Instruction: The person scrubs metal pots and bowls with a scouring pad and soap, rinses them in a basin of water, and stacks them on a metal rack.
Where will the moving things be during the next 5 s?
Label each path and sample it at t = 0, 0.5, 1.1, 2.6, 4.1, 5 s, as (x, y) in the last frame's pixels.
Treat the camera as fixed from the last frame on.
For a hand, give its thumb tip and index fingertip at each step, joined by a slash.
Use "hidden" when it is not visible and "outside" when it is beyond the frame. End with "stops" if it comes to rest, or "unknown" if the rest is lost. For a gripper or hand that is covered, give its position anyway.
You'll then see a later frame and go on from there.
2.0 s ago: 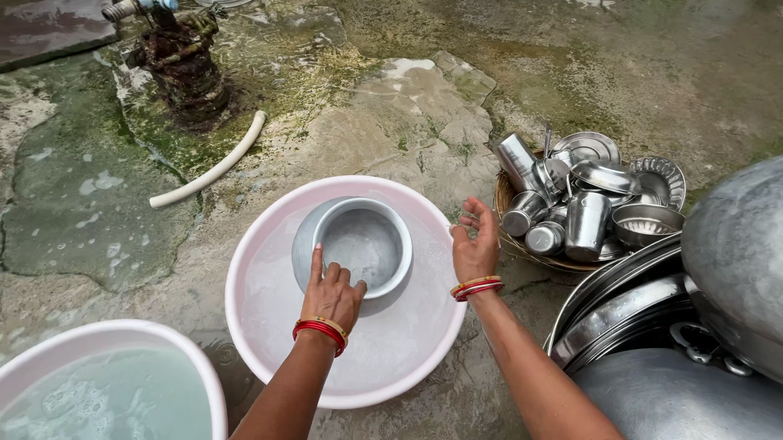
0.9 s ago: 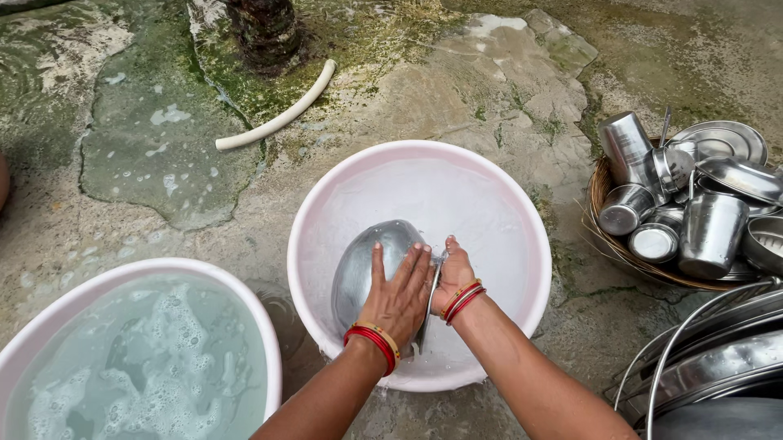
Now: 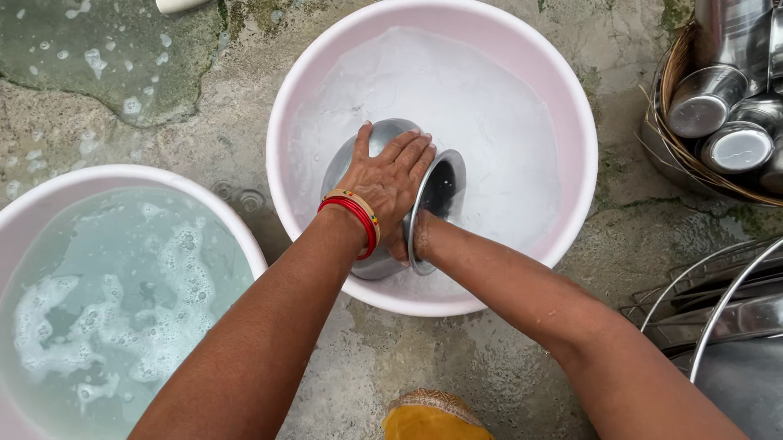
round aluminium pot with flared rim: (389, 196) (369, 194) (369, 206) (373, 189) (124, 189) (141, 277)
left hand: (391, 273)/(428, 146) (404, 274)/(399, 123) (405, 188)/(349, 158) (287, 180)/(316, 196) outside (72, 421)/outside
right hand: (381, 280)/(358, 221) (367, 227)/(371, 203) (438, 137)/(420, 154) (397, 128)/(399, 110) (206, 141)/(187, 161) (442, 171)/(424, 178)

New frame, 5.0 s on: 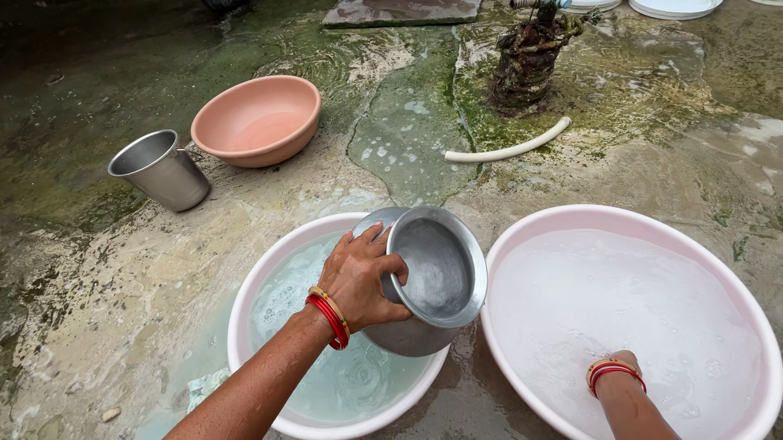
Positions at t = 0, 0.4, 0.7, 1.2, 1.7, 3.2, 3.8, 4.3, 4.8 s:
round aluminium pot with flared rim: (416, 279) (434, 292) (488, 291) (625, 296) outside outside outside outside (670, 371)
left hand: (411, 313)/(399, 282) (442, 307)/(430, 278) (478, 245)/(451, 257) (597, 214)/(568, 252) outside outside outside outside (624, 295)/(623, 301)
right hand: (609, 338)/(589, 335) (507, 250)/(485, 252) (591, 266)/(561, 249) outside unknown

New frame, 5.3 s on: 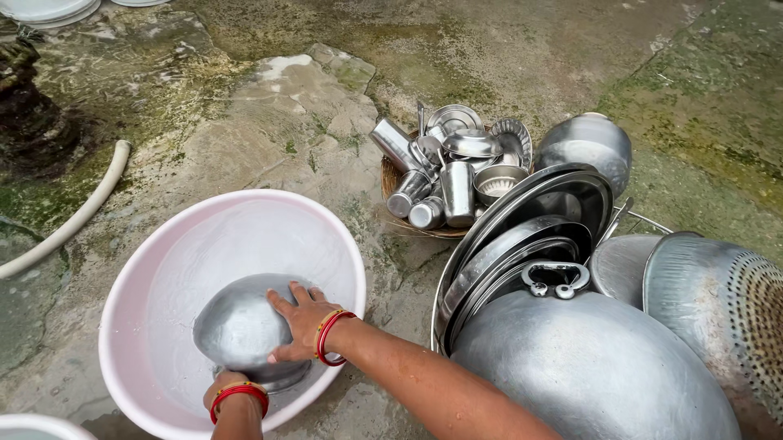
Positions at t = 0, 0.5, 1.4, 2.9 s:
round aluminium pot with flared rim: (257, 328) (199, 345) (714, 209) (777, 238)
left hand: (228, 368)/(231, 376) (168, 363)/(179, 361) (593, 207)/(570, 206) (568, 240)/(559, 214)
right hand: (274, 365)/(271, 290) (233, 321)/(286, 287) outside outside

